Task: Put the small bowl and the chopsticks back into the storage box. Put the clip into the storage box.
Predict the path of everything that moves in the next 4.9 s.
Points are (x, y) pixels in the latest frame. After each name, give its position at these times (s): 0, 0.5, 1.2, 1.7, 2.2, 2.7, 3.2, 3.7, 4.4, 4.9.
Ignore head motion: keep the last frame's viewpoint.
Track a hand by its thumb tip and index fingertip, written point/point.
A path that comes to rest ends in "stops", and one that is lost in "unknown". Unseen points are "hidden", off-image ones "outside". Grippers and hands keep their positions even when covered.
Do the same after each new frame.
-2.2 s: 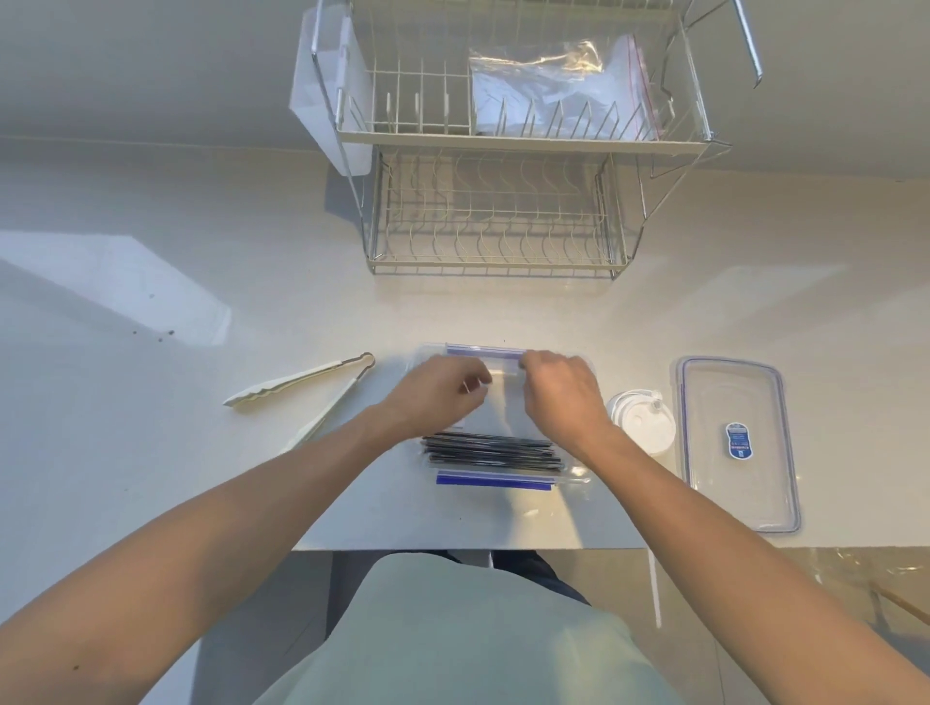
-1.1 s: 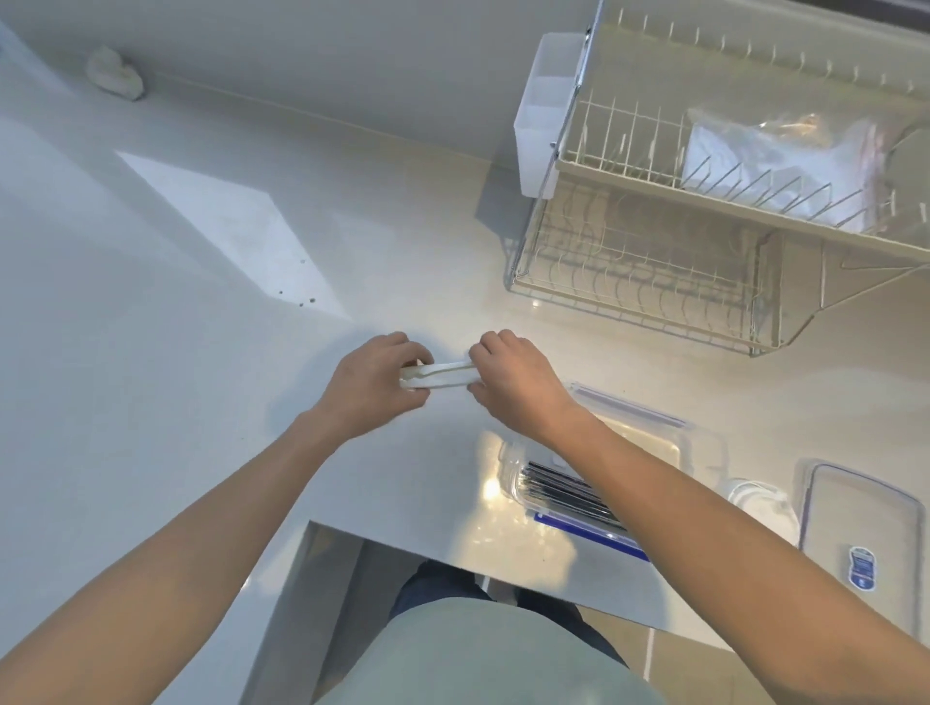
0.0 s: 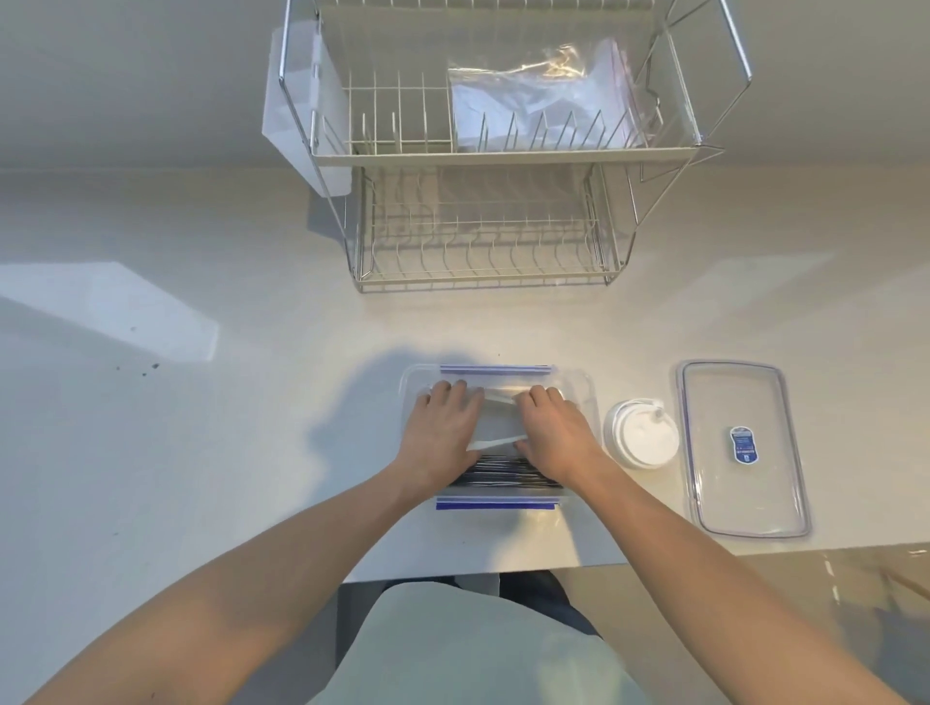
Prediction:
small round white bowl: (642, 433) (642, 433) (642, 433) (663, 437) (650, 440) (687, 404) (544, 358) (451, 416) stops
left hand: (473, 459)/(470, 400) (473, 469)/(468, 419) (600, 394)/(598, 369) (656, 440)/(644, 387) (645, 422)/(625, 403) (686, 406)/(651, 377) (531, 367)/(508, 348) (437, 424)/(418, 411) (433, 405)/(416, 414) (431, 402)/(415, 408)
right hand: (519, 440)/(522, 403) (531, 442)/(527, 410) (656, 403)/(676, 382) (671, 441)/(688, 442) (665, 441)/(652, 445) (706, 411)/(690, 422) (575, 353)/(572, 350) (472, 408)/(468, 412) stops

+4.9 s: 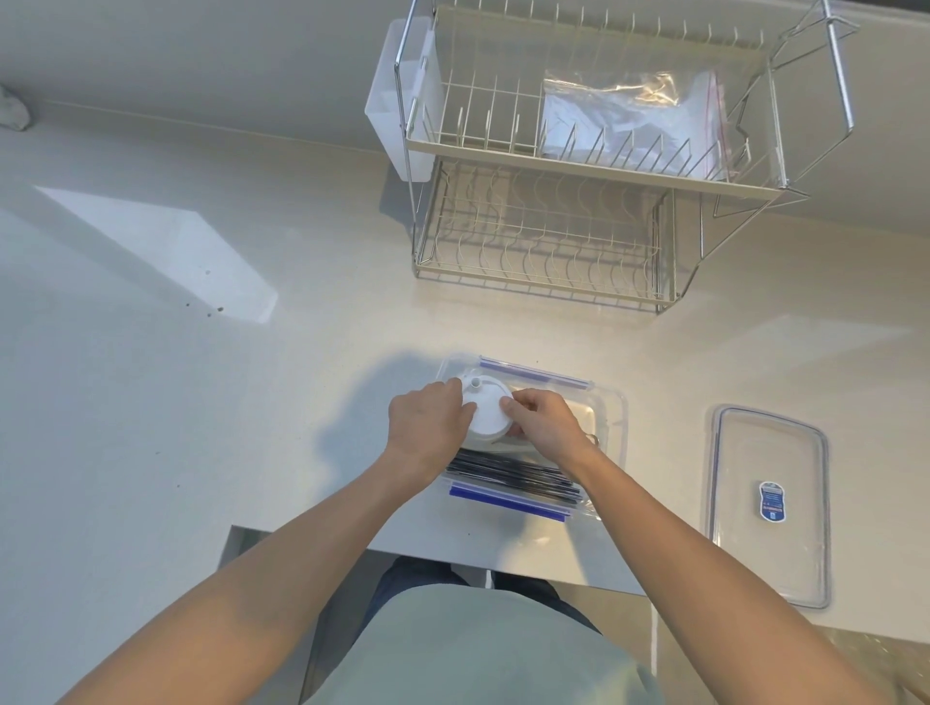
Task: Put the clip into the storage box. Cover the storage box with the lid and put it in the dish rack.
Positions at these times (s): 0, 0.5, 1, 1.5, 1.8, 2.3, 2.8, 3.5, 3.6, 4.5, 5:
clear lid with blue label: (772, 501) (772, 501) (772, 501) (772, 501) (772, 501) (772, 501) (763, 504) (747, 402) (710, 377) (541, 414) (530, 431)
left hand: (467, 390)/(449, 394) (466, 394)/(449, 399) (474, 412)/(458, 385) (483, 399)/(471, 384) (612, 390)/(596, 373) (778, 449)/(763, 397) (757, 449)/(737, 414) (692, 346)/(647, 348) (642, 329)/(601, 343) (459, 392)/(441, 386) (446, 407)/(432, 396)
right hand: (506, 400)/(500, 406) (503, 406)/(497, 405) (495, 407)/(492, 402) (512, 402)/(509, 416) (645, 397)/(648, 392) (813, 547)/(818, 556) (785, 593)/(767, 608) (814, 468)/(822, 480) (788, 432)/(795, 440) (626, 431)/(627, 427) (625, 448)/(622, 443)

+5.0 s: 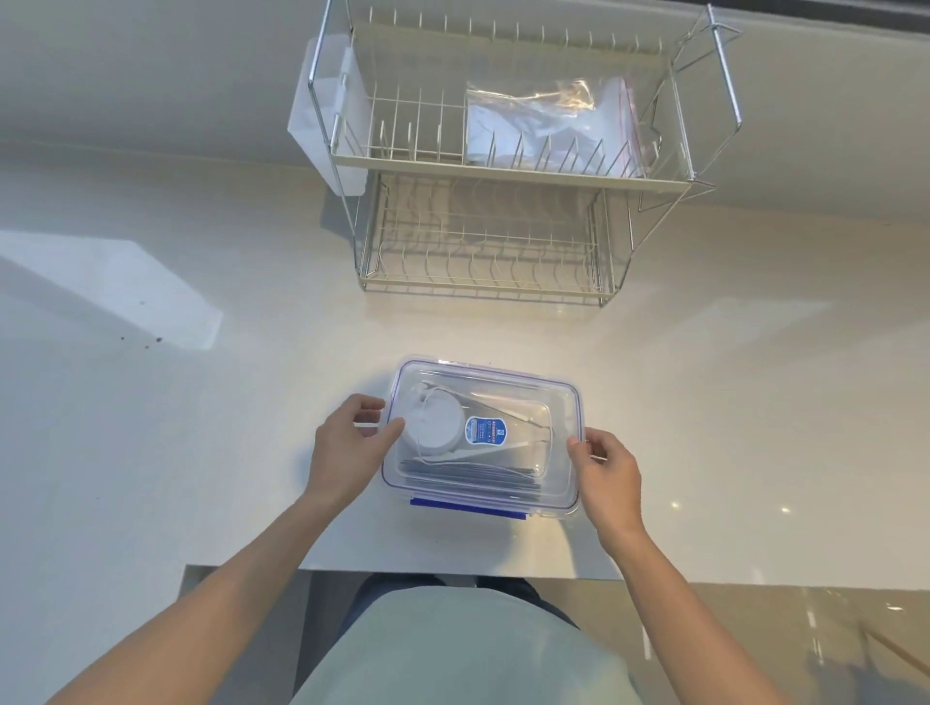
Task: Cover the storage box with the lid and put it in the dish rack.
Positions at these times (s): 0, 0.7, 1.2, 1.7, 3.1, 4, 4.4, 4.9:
white tongs: (482, 439) (482, 439) (482, 439) (482, 439) (495, 406) (504, 265) (501, 240) (500, 223)
small round white bowl: (433, 419) (433, 419) (433, 419) (433, 419) (449, 394) (453, 247) (453, 223) (456, 205)
clear lid with blue label: (485, 432) (484, 425) (489, 400) (494, 404) (496, 400) (506, 245) (502, 215) (503, 196)
clear storage box with blue latches: (480, 442) (480, 442) (489, 409) (493, 411) (496, 407) (504, 257) (502, 231) (503, 215)
left hand: (399, 417)/(385, 407) (400, 419)/(386, 409) (462, 343)/(427, 345) (476, 356)/(474, 348) (435, 428)/(401, 390) (441, 273)/(409, 263) (440, 238)/(413, 238) (444, 218)/(414, 216)
right hand: (577, 438)/(576, 434) (567, 427)/(567, 431) (547, 443)/(532, 459) (535, 459)/(516, 470) (560, 433)/(576, 414) (579, 291)/(572, 291) (575, 249)/(574, 250) (575, 222)/(589, 234)

